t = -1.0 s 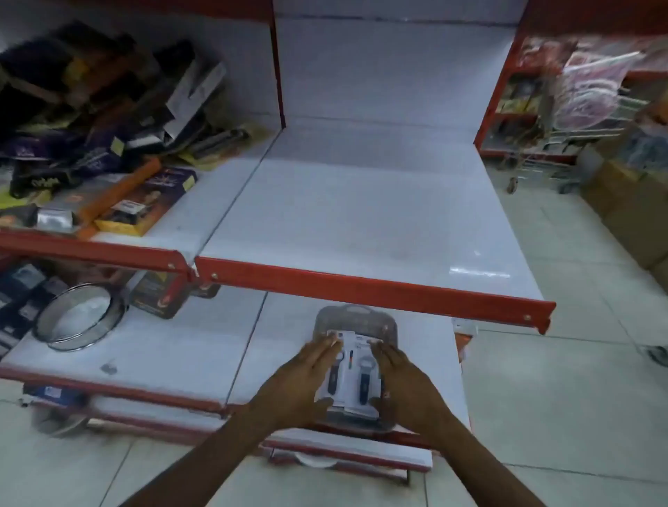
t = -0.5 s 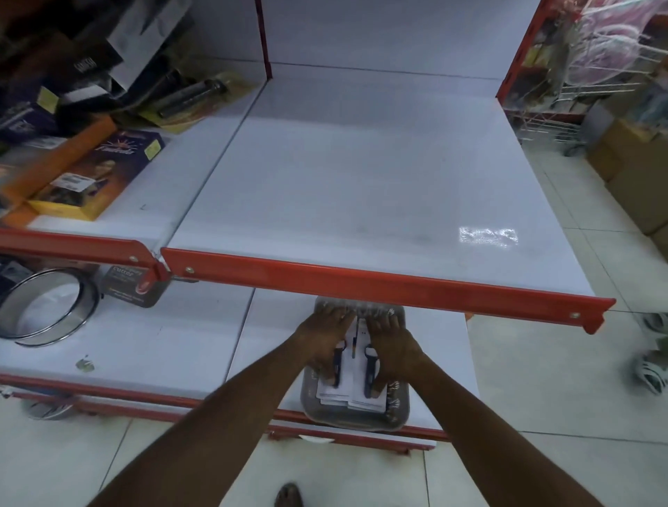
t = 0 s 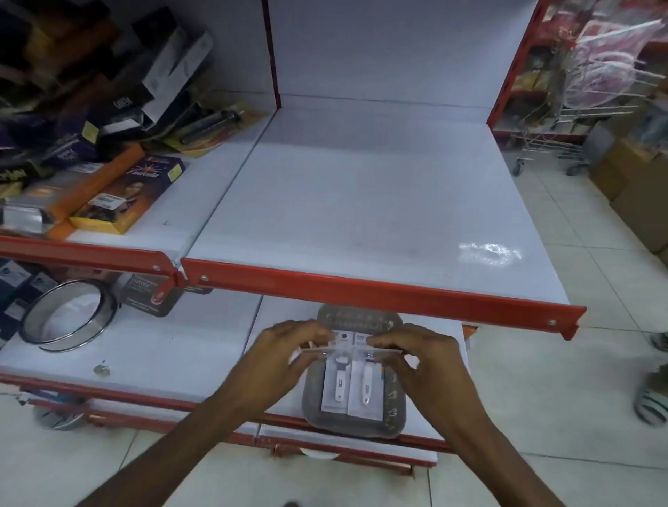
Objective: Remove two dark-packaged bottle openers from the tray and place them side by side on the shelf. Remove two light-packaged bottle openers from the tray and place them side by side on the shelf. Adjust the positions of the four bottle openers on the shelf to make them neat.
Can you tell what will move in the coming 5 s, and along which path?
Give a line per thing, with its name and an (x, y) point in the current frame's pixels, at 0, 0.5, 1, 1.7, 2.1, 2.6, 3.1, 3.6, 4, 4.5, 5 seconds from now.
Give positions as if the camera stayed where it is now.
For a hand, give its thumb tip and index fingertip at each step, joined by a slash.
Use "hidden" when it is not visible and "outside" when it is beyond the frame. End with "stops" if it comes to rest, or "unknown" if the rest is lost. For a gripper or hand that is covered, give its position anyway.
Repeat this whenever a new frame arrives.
packaged dark bottle opener: (329, 349) (302, 202) (307, 235) stops
packaged dark bottle opener: (375, 351) (375, 206) (358, 241) stops
packaged white bottle opener: (339, 379) (339, 379) (339, 379) (339, 379) (339, 375) (344, 370) (403, 347) (426, 215) (441, 230) (467, 253) (462, 258)
packaged white bottle opener: (367, 381) (367, 381) (367, 381) (367, 381) (367, 377) (373, 371) (495, 373) (498, 223) (506, 237) (531, 261) (530, 266)
left hand: (324, 353)/(334, 341) (293, 141)/(292, 124) (309, 184)/(302, 178) (347, 370)/(350, 340) (341, 381)/(354, 327) (342, 373)/(356, 316) (357, 297)/(347, 266) (406, 175)/(400, 159) (416, 243)/(415, 197) (421, 277)/(426, 222) (421, 275)/(425, 225)
right hand: (377, 353)/(372, 340) (398, 145)/(395, 127) (368, 186)/(369, 179) (382, 363)/(375, 344) (366, 400)/(360, 324) (374, 366)/(367, 321) (449, 300)/(445, 284) (479, 171)/(467, 171) (459, 238)/(457, 204) (469, 262)/(461, 228) (465, 262)/(461, 232)

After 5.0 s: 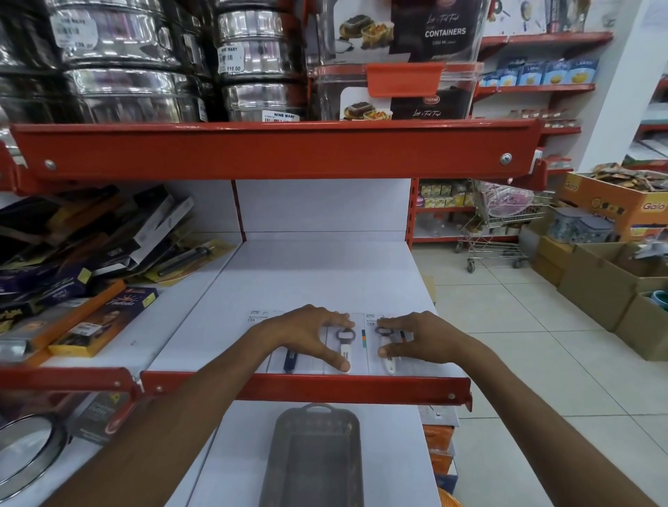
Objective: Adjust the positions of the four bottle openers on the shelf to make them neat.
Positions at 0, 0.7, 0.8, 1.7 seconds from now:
packaged dark bottle opener: (291, 354) (297, 344) (297, 343) (305, 344)
left hand: (346, 366)/(352, 323) (294, 368)/(309, 322) (294, 369)/(310, 322) (250, 365)/(268, 321)
right hand: (378, 350)/(379, 326) (342, 358)/(341, 328) stops

